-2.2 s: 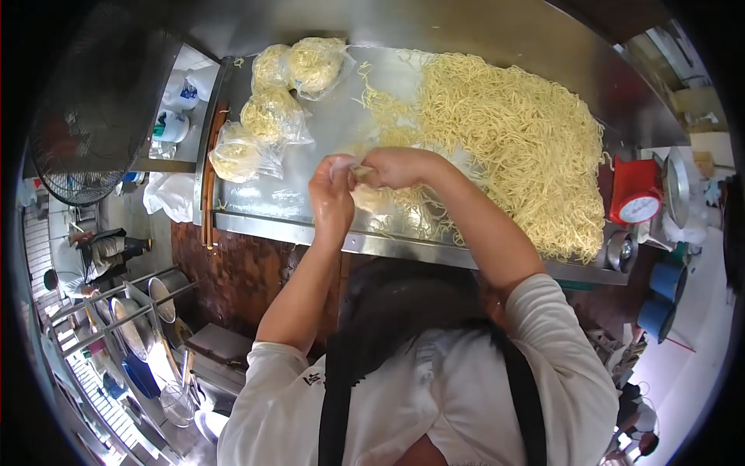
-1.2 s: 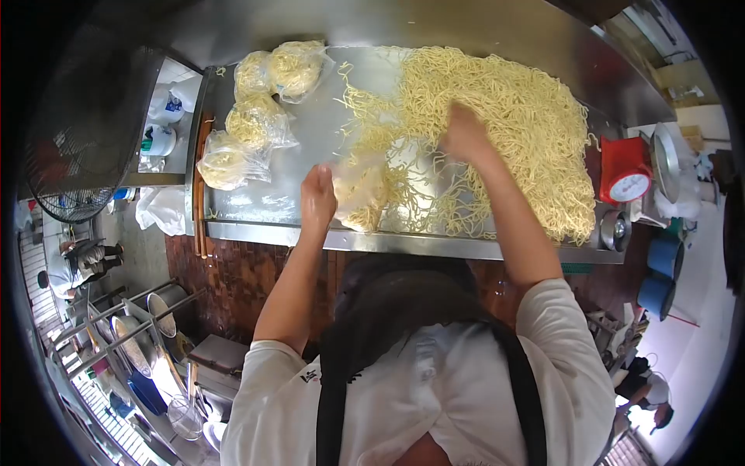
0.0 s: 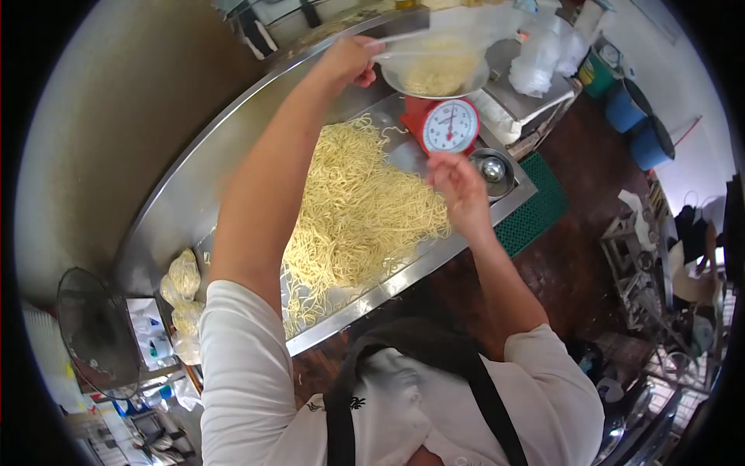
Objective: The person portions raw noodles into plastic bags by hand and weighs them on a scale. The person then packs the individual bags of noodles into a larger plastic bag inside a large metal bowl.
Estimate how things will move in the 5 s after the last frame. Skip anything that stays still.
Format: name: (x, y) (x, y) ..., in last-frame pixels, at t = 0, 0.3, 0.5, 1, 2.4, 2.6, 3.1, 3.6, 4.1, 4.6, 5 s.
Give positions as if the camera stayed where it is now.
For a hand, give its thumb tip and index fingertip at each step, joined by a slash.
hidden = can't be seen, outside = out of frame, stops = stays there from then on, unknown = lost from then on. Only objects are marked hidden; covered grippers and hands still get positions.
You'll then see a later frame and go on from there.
handful of yellow noodles: hidden hidden hidden hidden hidden (262, 233) (284, 248) (290, 201) (207, 178) (129, 127) (306, 144)
left hand: (382, 46)/(385, 52) (418, 28)/(414, 35) (432, 25)/(419, 30) (445, 30)/(426, 26) (273, 235)/(273, 234) (249, 227)/(251, 223) (272, 234)/(271, 231) (286, 228)/(300, 227) (258, 219)/(266, 206) (293, 271)/(289, 260) (326, 205)/(326, 187)
right hand: (437, 176)/(435, 156) (472, 203)/(467, 193) (476, 205)/(470, 195) (478, 214)/(472, 203) (351, 237)/(349, 228) (275, 245)/(264, 218) (290, 237)/(275, 226) (275, 181)/(271, 176) (204, 170)/(193, 160) (69, 77)/(75, 77) (300, 150)/(301, 130)

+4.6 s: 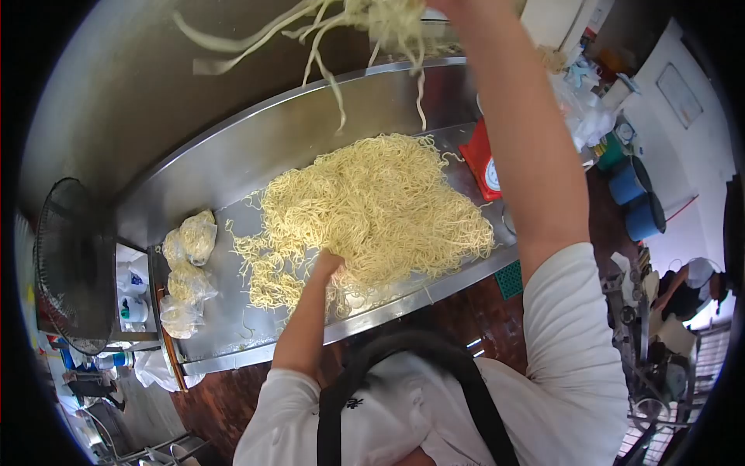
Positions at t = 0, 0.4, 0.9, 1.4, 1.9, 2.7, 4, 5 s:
clear plastic bag of noodles: (523, 118) (523, 118) (519, 116) (524, 117) (437, 203) (325, 286) (278, 250) (288, 298)
handful of yellow noodles: (382, 19) (449, 135) (576, 132) (535, 94) hidden hidden hidden hidden
left hand: (342, 258)/(337, 247) (435, 193)/(429, 180) (545, 85)/(533, 90) (532, 63)/(531, 70) (454, 100)/(459, 116) (262, 285)/(267, 286) (250, 279)/(265, 279) (259, 312)/(260, 303)
right hand: outside (446, 137)/(445, 123) (569, 131)/(571, 119) (545, 95)/(538, 86) (493, 175)/(493, 141) (343, 291)/(340, 262) (256, 302)/(247, 292) (265, 320)/(267, 309)

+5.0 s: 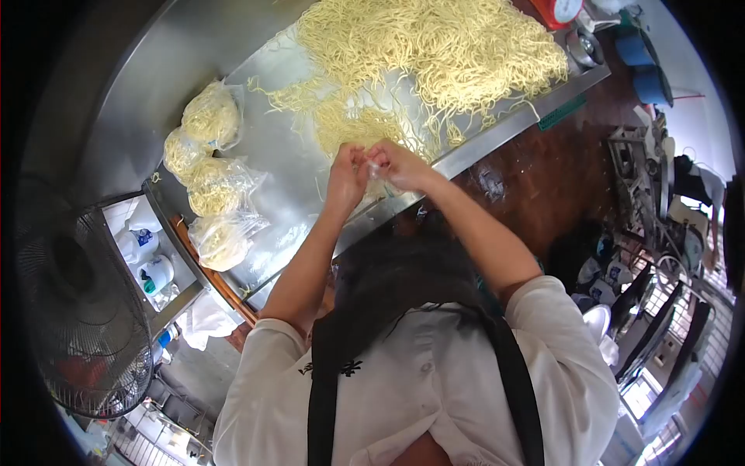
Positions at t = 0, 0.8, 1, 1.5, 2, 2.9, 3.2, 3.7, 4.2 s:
clear plastic bag of noodles: (370, 142) (475, 180) (593, 256) hidden hidden hidden hidden hidden hidden
clear plastic bag of noodles: (222, 241) (222, 241) (222, 241) (222, 241) (218, 253) (348, 171) (331, 160) (339, 119) (342, 151)
left hand: (365, 162)/(361, 149) (474, 167)/(475, 167) (583, 261)/(582, 259) (494, 204)/(482, 162) (210, 228)/(206, 224) (337, 139)/(334, 126) (272, 146)/(300, 136) (333, 137)/(364, 135) (352, 168)/(361, 175)
right hand: (373, 172)/(371, 155) (504, 174)/(509, 168) (525, 230)/(527, 224) (505, 222)/(502, 218) (340, 187)/(332, 174) (342, 177)/(345, 152) (317, 159)/(318, 153) (381, 169)/(365, 159) (372, 163)/(366, 166)

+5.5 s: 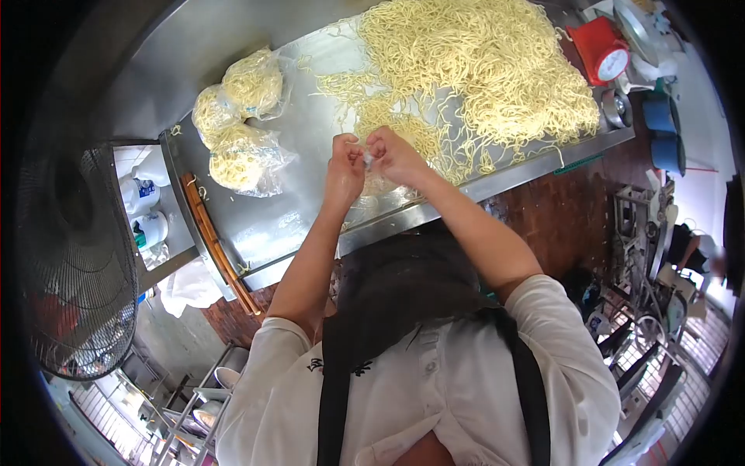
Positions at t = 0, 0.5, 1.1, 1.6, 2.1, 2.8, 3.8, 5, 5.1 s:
clear plastic bag of noodles: (382, 172) (457, 198) (604, 385) hidden hidden hidden hidden hidden hidden
clear plastic bag of noodles: (246, 161) (246, 161) (246, 161) (245, 164) (319, 175) (391, 178) (409, 149) (398, 157) (397, 170)
left hand: (359, 156)/(353, 141) (406, 163)/(402, 168) (575, 403)/(594, 407) (271, 152)/(249, 130) (316, 148)/(320, 130) (398, 138)/(398, 124) (342, 112)/(369, 116) (390, 155)/(390, 149) (399, 156)/(400, 151)
right hand: (374, 158)/(370, 143) (404, 172)/(410, 167) (508, 271)/(506, 272) (476, 228)/(476, 223) (318, 182)/(325, 134) (381, 180)/(391, 155) (380, 170)/(375, 159) (394, 165)/(393, 150) (400, 164)/(399, 148)

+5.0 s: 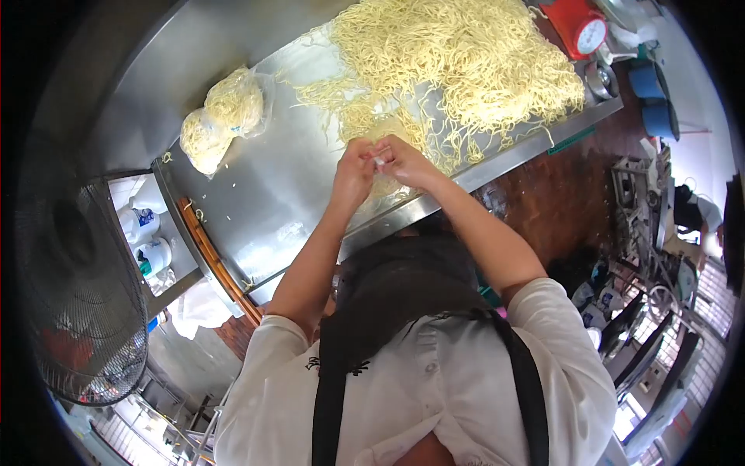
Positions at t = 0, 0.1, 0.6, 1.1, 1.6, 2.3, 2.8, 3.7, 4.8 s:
clear plastic bag of noodles: (384, 157) (387, 170) (459, 208) (639, 387) hidden hidden hidden hidden hidden
clear plastic bag of noodles: (236, 103) (236, 103) (236, 103) (236, 103) (238, 96) (380, 156) (385, 153) (384, 131) (398, 178)
left hand: (373, 157)/(373, 151) (382, 157)/(383, 151) (427, 168)/(428, 168) (599, 364)/(620, 360) (263, 107)/(242, 85) (342, 156)/(326, 114) (385, 134)/(389, 131) (419, 164)/(418, 178) (402, 173)/(405, 167)
right hand: (379, 167)/(377, 151) (385, 165)/(382, 149) (456, 182)/(460, 182) (523, 260)/(519, 255) (502, 229)/(501, 223) (357, 150)/(356, 137) (378, 186)/(385, 148) (445, 159)/(441, 173) (405, 159)/(412, 155)

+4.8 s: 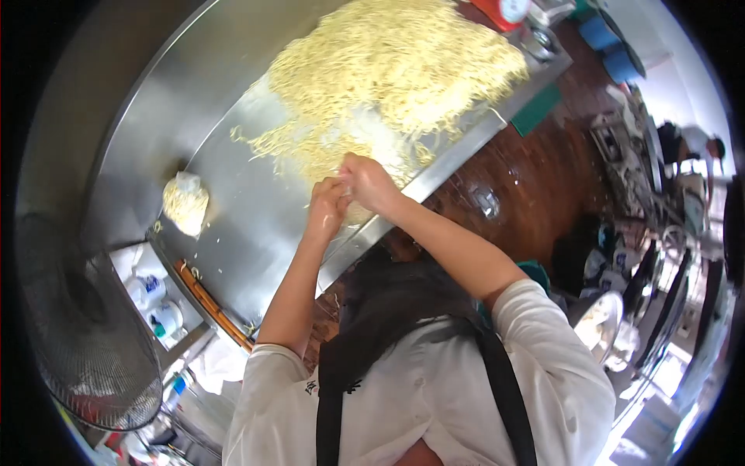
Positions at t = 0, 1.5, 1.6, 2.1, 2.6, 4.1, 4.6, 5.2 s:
clear plastic bag of noodles: (185, 204) (189, 201) (191, 198) (317, 172) (354, 174) (330, 160) (326, 167) (338, 182)
left hand: (347, 194)/(349, 188) (192, 177)/(186, 178) (179, 167)/(186, 171) (342, 176)/(314, 149) (349, 147)/(352, 143) (323, 158)/(327, 152) (313, 155)/(305, 144) (318, 170)/(317, 167)
right hand: (342, 180)/(346, 175) (365, 210)/(365, 205) (326, 209)/(324, 188) (300, 150)/(302, 133) (343, 189)/(351, 167) (331, 137)/(326, 133) (322, 150)/(315, 145) (327, 162)/(326, 148)

